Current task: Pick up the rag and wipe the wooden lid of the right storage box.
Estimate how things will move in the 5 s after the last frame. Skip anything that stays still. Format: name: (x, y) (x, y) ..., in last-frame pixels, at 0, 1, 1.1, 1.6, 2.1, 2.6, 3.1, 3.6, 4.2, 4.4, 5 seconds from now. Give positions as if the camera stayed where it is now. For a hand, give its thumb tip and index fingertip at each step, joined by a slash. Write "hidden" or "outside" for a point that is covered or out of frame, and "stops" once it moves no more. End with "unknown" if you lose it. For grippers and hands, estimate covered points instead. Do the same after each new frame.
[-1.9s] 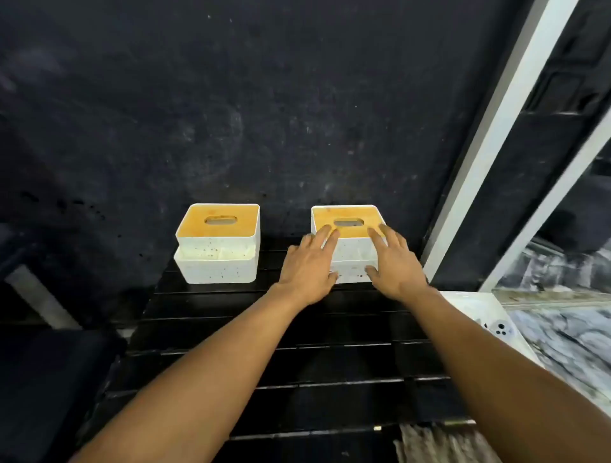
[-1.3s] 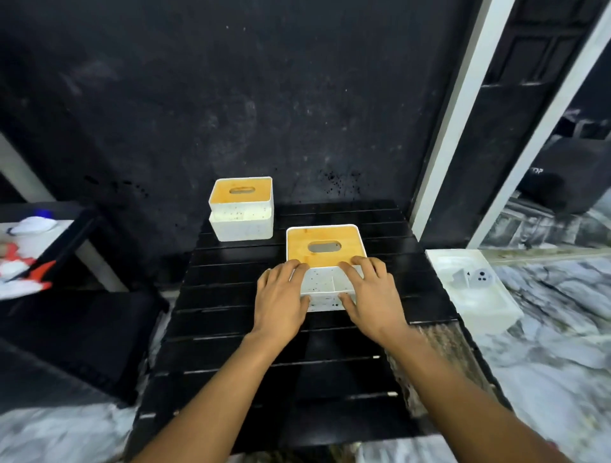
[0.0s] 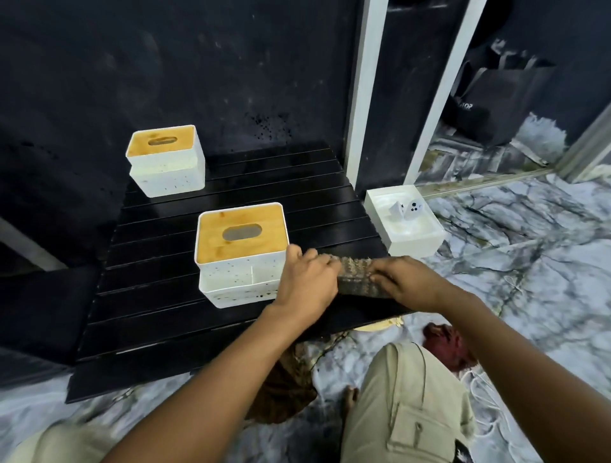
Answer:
white storage box with wooden lid: (243, 255) (243, 255) (243, 255) (243, 253) (248, 265) (253, 266) (250, 273) (250, 276) (253, 269) (257, 267) (260, 275)
small gray-brown rag: (355, 276) (340, 276) (332, 268) (321, 257) (283, 223) (299, 230) (293, 216) (264, 224) (283, 239) (238, 265) (283, 219)
left hand: (325, 283)/(326, 282) (322, 294)/(332, 274) (296, 274)/(304, 256) (236, 250)/(229, 211) (250, 274)/(219, 206) (248, 281)/(218, 215) (241, 291)/(201, 212) (242, 292)/(184, 215) (243, 294)/(193, 219) (241, 293)/(187, 222) (247, 297)/(189, 228)
right hand: (373, 276)/(372, 280) (339, 306)/(325, 268) (334, 295)/(318, 267) (311, 277)/(301, 253) (258, 223)/(258, 200) (263, 223)/(274, 201) (255, 233)/(264, 211) (232, 242)/(230, 216) (255, 227)/(260, 215) (205, 266)/(198, 244) (254, 229)/(259, 205)

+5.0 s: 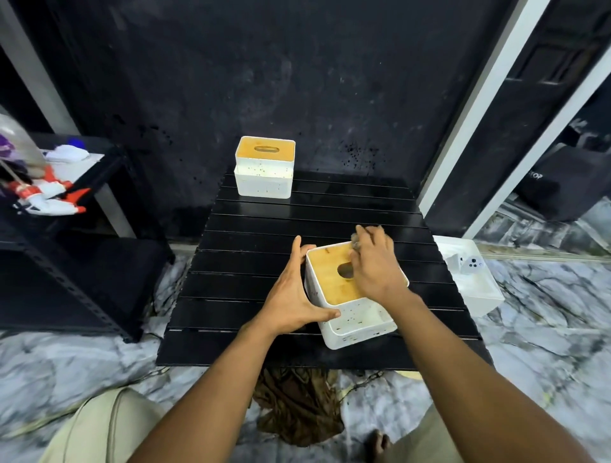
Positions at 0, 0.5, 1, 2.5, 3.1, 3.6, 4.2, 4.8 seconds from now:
white storage box with wooden lid: (353, 294) (350, 292) (348, 293) (336, 280) (336, 283) (332, 287) (334, 283) (336, 282)
small gray-brown rag: (356, 244) (359, 250) (360, 242) (346, 275) (349, 253) (378, 281) (376, 300) (365, 303)
left hand: (339, 313)/(298, 235) (340, 314)/(300, 236) (336, 313)/(300, 234) (313, 285)/(325, 266) (314, 294)/(326, 276) (327, 296)/(338, 275) stops
right hand: (352, 249)/(358, 228) (363, 251)/(360, 238) (350, 257)/(350, 232) (343, 289)/(338, 263) (348, 264)/(343, 242) (366, 288)/(387, 266) (367, 307)/(393, 288) (355, 305)/(387, 284)

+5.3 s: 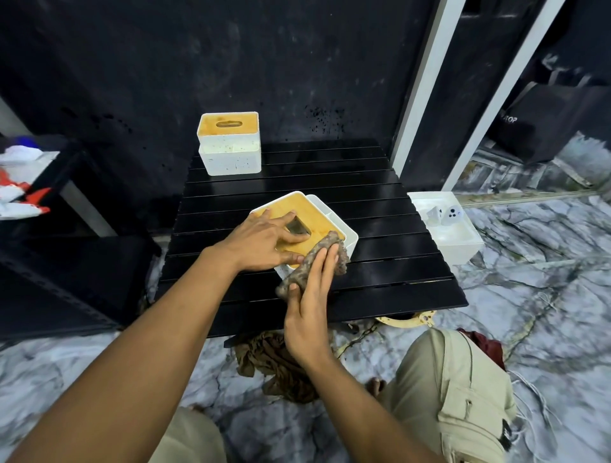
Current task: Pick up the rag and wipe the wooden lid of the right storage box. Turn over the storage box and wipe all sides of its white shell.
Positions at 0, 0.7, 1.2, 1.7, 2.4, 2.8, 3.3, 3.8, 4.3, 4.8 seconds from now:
white storage box with wooden lid: (305, 239) (305, 240) (300, 245) (285, 232) (281, 236) (286, 237) (285, 237) (298, 241) (300, 233) (302, 239)
small gray-brown rag: (311, 263) (320, 277) (344, 271) (346, 268) (292, 211) (271, 203) (302, 239) (332, 264) (315, 242) (320, 264)
left hand: (303, 258)/(310, 233) (305, 258)/(311, 233) (291, 273)/(306, 234) (268, 250)/(265, 234) (265, 244)/(260, 213) (272, 246)/(261, 210) (279, 252)/(261, 212) (310, 208)/(320, 189) (313, 207)/(325, 202) (313, 217)/(324, 203)
right hand: (297, 282)/(327, 244) (311, 283)/(342, 256) (334, 255)/(367, 218) (338, 274)/(342, 253) (281, 223)/(294, 176) (266, 230)/(256, 201) (298, 239)/(293, 214) (343, 256)/(368, 234) (320, 239)/(347, 219) (321, 258)/(348, 245)

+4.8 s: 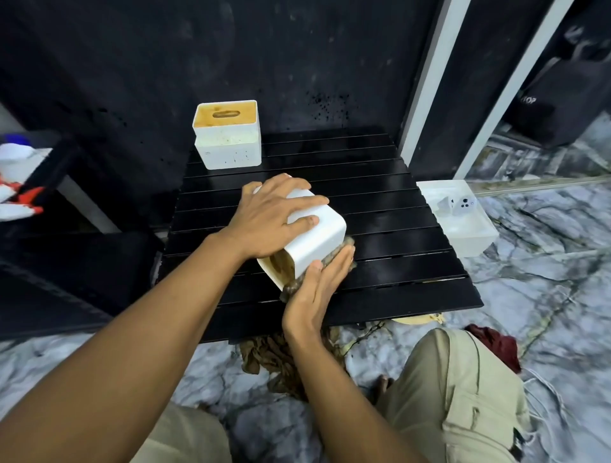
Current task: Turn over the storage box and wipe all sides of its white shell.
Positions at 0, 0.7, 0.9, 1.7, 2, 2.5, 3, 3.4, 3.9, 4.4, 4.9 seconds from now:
white storage box with wooden lid: (303, 239) (298, 240) (303, 241) (278, 238) (277, 243) (279, 246) (280, 245) (277, 247) (295, 252) (296, 251) (287, 239)
small gray-brown rag: (322, 265) (323, 247) (318, 272) (298, 281) (306, 235) (275, 238) (304, 213) (302, 231) (276, 217) (282, 211) (340, 193)
left hand: (313, 215)/(326, 198) (314, 216)/(325, 199) (314, 217)/(325, 199) (264, 212)/(273, 181) (256, 202)/(271, 185) (247, 213)/(269, 192) (256, 213)/(272, 193) (261, 218)/(275, 196) (291, 237)/(277, 195) (296, 247)/(280, 203) (261, 237)/(249, 192)
right hand: (322, 259)/(352, 244) (329, 244)/(352, 217) (326, 262)/(348, 242) (315, 258)/(317, 229) (299, 247)/(295, 211) (278, 242)/(252, 228) (298, 202)/(288, 169) (283, 215)/(275, 180) (281, 183)/(290, 165) (264, 202)/(285, 165) (323, 190)/(328, 182)

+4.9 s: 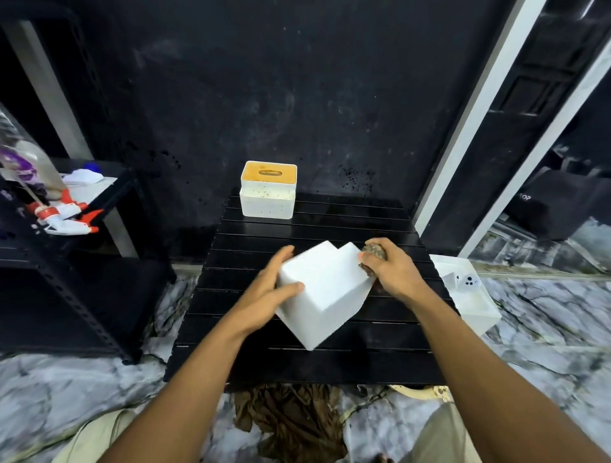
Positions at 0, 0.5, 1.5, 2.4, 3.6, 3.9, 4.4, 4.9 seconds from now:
white storage box with wooden lid: (323, 291) (324, 295) (345, 309) (345, 311) (348, 310) (337, 310) (337, 318) (331, 321)
small gray-brown rag: (372, 258) (387, 273) (379, 278) (351, 274) (402, 301) (397, 314) (389, 301) (354, 285)
left hand: (305, 287)/(296, 245) (348, 302)/(360, 228) (340, 341)/(311, 275) (340, 344)/(312, 276) (325, 341)/(310, 271) (293, 293)/(316, 251) (334, 326)/(322, 248) (321, 331)/(325, 262)
right hand: (359, 253)/(362, 246) (383, 257)/(382, 246) (366, 280)/(375, 251) (349, 292)/(340, 270) (404, 273)/(389, 262) (399, 282)/(380, 277) (399, 272)/(383, 260) (370, 276)/(372, 255)

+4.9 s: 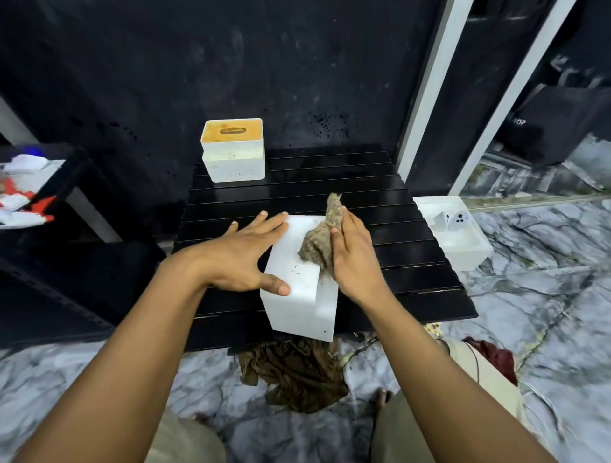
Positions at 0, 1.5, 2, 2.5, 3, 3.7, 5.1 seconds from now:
small gray-brown rag: (323, 239) (335, 248) (326, 252) (329, 251) (335, 242) (339, 281) (311, 284)
left hand: (288, 290)/(289, 218) (274, 286)/(294, 219) (276, 285)/(292, 218) (275, 281)/(291, 214) (276, 281)/(289, 215) (276, 282)/(291, 215) (276, 276)/(288, 210)
right hand: (337, 226)/(339, 204) (335, 256)/(331, 237) (319, 246)/(309, 231) (320, 253)/(317, 234) (325, 243)/(329, 233) (358, 318)/(357, 309) (307, 284)/(316, 267)

